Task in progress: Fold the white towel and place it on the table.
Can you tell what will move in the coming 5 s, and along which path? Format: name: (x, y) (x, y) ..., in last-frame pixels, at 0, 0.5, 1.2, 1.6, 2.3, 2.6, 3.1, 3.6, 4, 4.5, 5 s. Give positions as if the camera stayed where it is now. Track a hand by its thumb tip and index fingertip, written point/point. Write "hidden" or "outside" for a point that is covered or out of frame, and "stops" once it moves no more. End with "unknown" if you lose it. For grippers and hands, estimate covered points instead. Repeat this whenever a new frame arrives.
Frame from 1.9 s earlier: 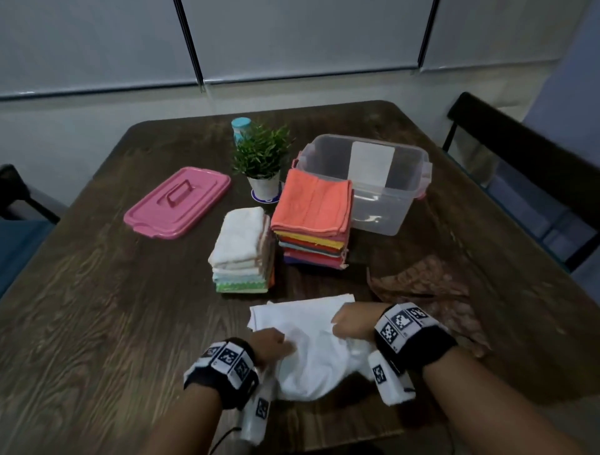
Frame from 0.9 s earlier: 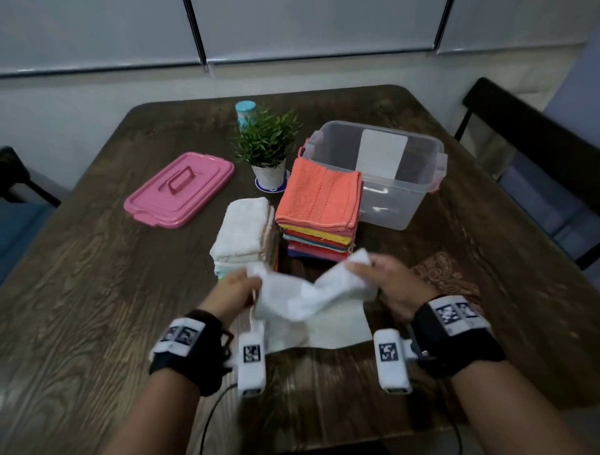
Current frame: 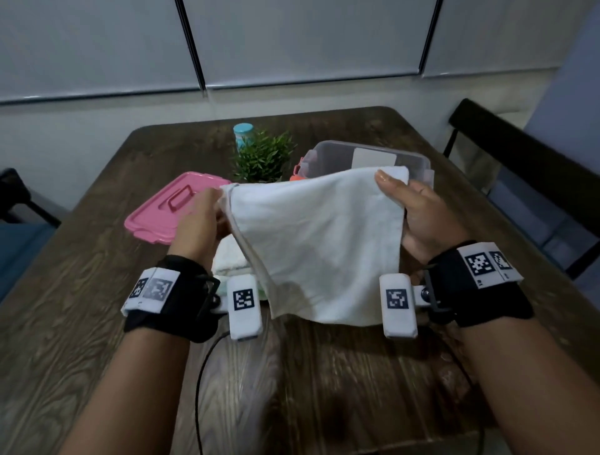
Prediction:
white towel: (319, 246) (323, 238) (301, 238) (307, 240) (313, 229) (314, 233) (308, 238) (316, 332) (316, 346) (316, 338) (317, 336)
left hand: (229, 190)/(245, 203) (259, 214)/(264, 223) (224, 190)/(240, 197) (234, 189)/(239, 187) (234, 174)/(226, 190) (221, 167)/(221, 183) (238, 203)/(234, 186) (251, 275)/(254, 278) (263, 299)/(258, 300) (288, 362)/(282, 348) (294, 384)/(291, 365)
right hand: (374, 176)/(358, 178) (377, 178)/(360, 183) (349, 230)/(344, 199) (371, 180)/(364, 182) (384, 169)/(392, 176) (385, 163)/(411, 175) (384, 181)/(385, 185) (361, 255)/(366, 263) (356, 283)/(359, 288) (350, 338)/(374, 324) (366, 353)/(377, 335)

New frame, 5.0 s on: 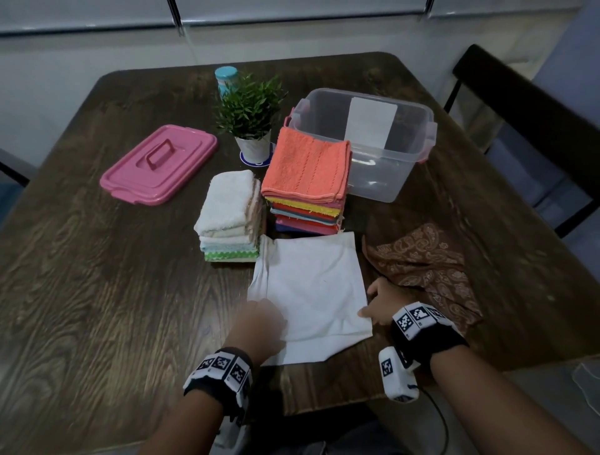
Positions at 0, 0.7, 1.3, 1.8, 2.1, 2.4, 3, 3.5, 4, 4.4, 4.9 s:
left hand: (286, 342)/(283, 324) (277, 315)/(272, 314) (322, 363)/(331, 318) (324, 344)/(328, 321) (326, 356)/(327, 323) (288, 338)/(291, 315) (270, 339)/(283, 308) (268, 333)/(255, 335) (248, 309)/(250, 316) (262, 325)/(255, 317) (260, 358)/(259, 335)
right hand: (358, 312)/(370, 295) (358, 326)/(351, 292) (343, 302)/(353, 303) (361, 335)/(373, 326) (377, 357)/(387, 344) (350, 341)/(353, 320) (365, 327)/(363, 326) (358, 325)/(368, 312) (366, 317)/(367, 316) (357, 331)/(367, 324) (362, 356)/(382, 345)

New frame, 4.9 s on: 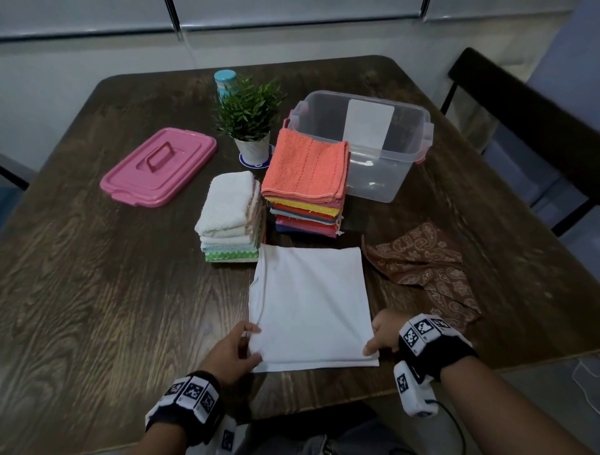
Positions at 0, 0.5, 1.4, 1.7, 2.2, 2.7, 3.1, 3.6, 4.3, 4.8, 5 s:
white towel: (311, 307) (311, 307) (316, 309) (315, 310) (319, 311) (317, 312) (318, 313) (318, 275) (314, 293) stops
left hand: (261, 357)/(259, 334) (264, 336)/(265, 324) (307, 300)/(305, 277) (306, 331)/(284, 273) (312, 309)/(298, 258) (290, 295)/(276, 255) (272, 267)/(273, 256) (270, 237)/(272, 231) (265, 316)/(268, 309) (258, 300)/(268, 291) (267, 294)/(258, 293)
right hand: (362, 354)/(382, 343) (355, 341)/(378, 339) (335, 281)/(330, 270) (329, 308)/(338, 267) (322, 291)/(323, 259) (333, 299)/(347, 247) (349, 258)/(346, 254) (361, 234)/(356, 235) (366, 307)/(364, 301) (362, 295)/(358, 292) (361, 286)/(375, 274)

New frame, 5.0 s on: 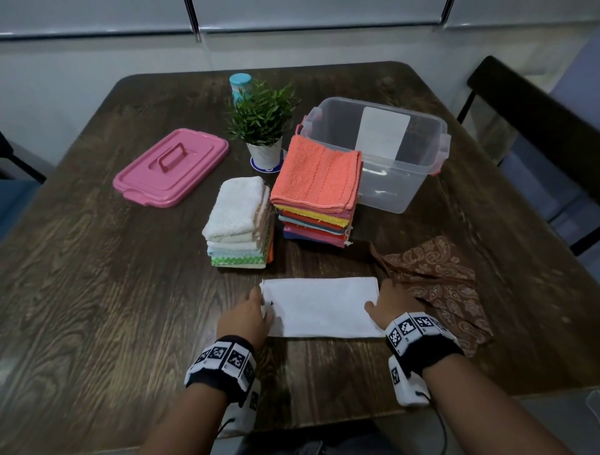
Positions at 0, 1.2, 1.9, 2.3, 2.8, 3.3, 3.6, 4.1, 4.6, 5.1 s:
left hand: (272, 302)/(263, 302) (272, 281)/(272, 290) (274, 308)/(263, 315) (265, 319)/(255, 311) (327, 325)/(313, 286) (295, 328)/(262, 278) (284, 301)/(254, 287) (266, 303)/(260, 297) (286, 282)/(279, 273) (303, 280)/(313, 263)
right hand: (368, 300)/(383, 287) (373, 279)/(377, 273) (367, 321)/(377, 308) (368, 328)/(383, 302) (311, 315)/(324, 282) (327, 324)/(337, 282) (330, 316)/(342, 299) (322, 328)/(331, 305) (318, 270)/(313, 279) (346, 290)/(338, 289)

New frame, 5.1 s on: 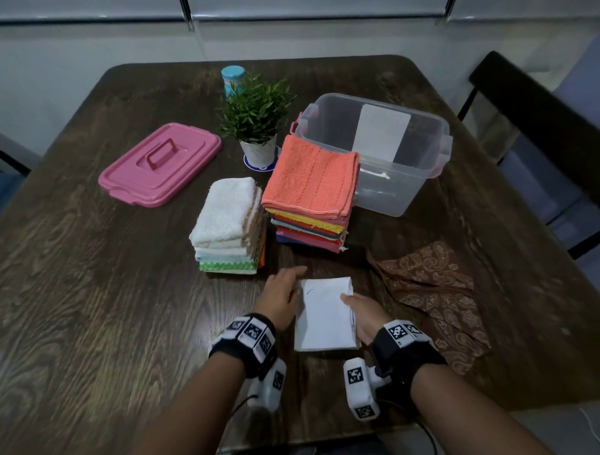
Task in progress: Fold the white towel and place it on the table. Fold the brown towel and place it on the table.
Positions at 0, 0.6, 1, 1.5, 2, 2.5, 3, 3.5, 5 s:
white towel: (324, 314) (328, 312) (323, 311) (322, 310) (324, 311) (321, 147) (313, 158) (319, 159) (318, 178)
brown paisley towel: (436, 293) (436, 293) (436, 293) (436, 293) (436, 293) (436, 293) (436, 293) (436, 293) (324, 319)
left hand: (295, 288)/(306, 270) (308, 284)/(308, 277) (320, 332)/(319, 288) (323, 338)/(311, 281) (313, 307)/(303, 303) (296, 151)/(283, 132) (291, 177)/(293, 154) (297, 174)/(293, 147) (317, 242)/(327, 238)
right hand: (340, 298)/(332, 297) (350, 295)/(356, 290) (317, 327)/(331, 304) (318, 315)/(333, 298) (334, 306)/(337, 298) (345, 162)/(374, 142) (322, 178)/(335, 163) (338, 163)/(370, 140) (319, 250)/(317, 205)

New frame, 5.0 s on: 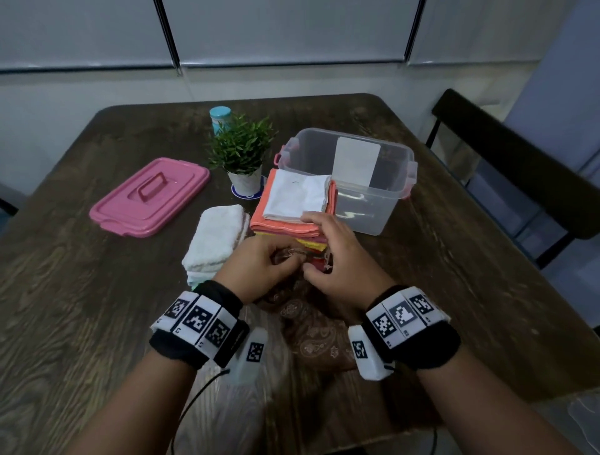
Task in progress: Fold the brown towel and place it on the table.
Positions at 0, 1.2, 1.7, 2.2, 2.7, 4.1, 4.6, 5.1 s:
brown paisley towel: (309, 319) (266, 237) (278, 213) (286, 227) (288, 353) (282, 270) (289, 257) (278, 231)
left hand: (302, 257)/(311, 253) (191, 180)/(206, 173) (197, 135)/(212, 148) (213, 160)/(225, 164) (260, 374)/(265, 364) (217, 247)/(225, 240) (215, 213)/(220, 213) (188, 186)/(195, 179)
right hand: (304, 264)/(300, 225) (347, 191)/(338, 191) (363, 123)/(349, 125) (372, 150)/(358, 160) (334, 359)/(337, 363) (336, 241)/(325, 230) (351, 207)/(342, 202) (357, 185)/(355, 182)

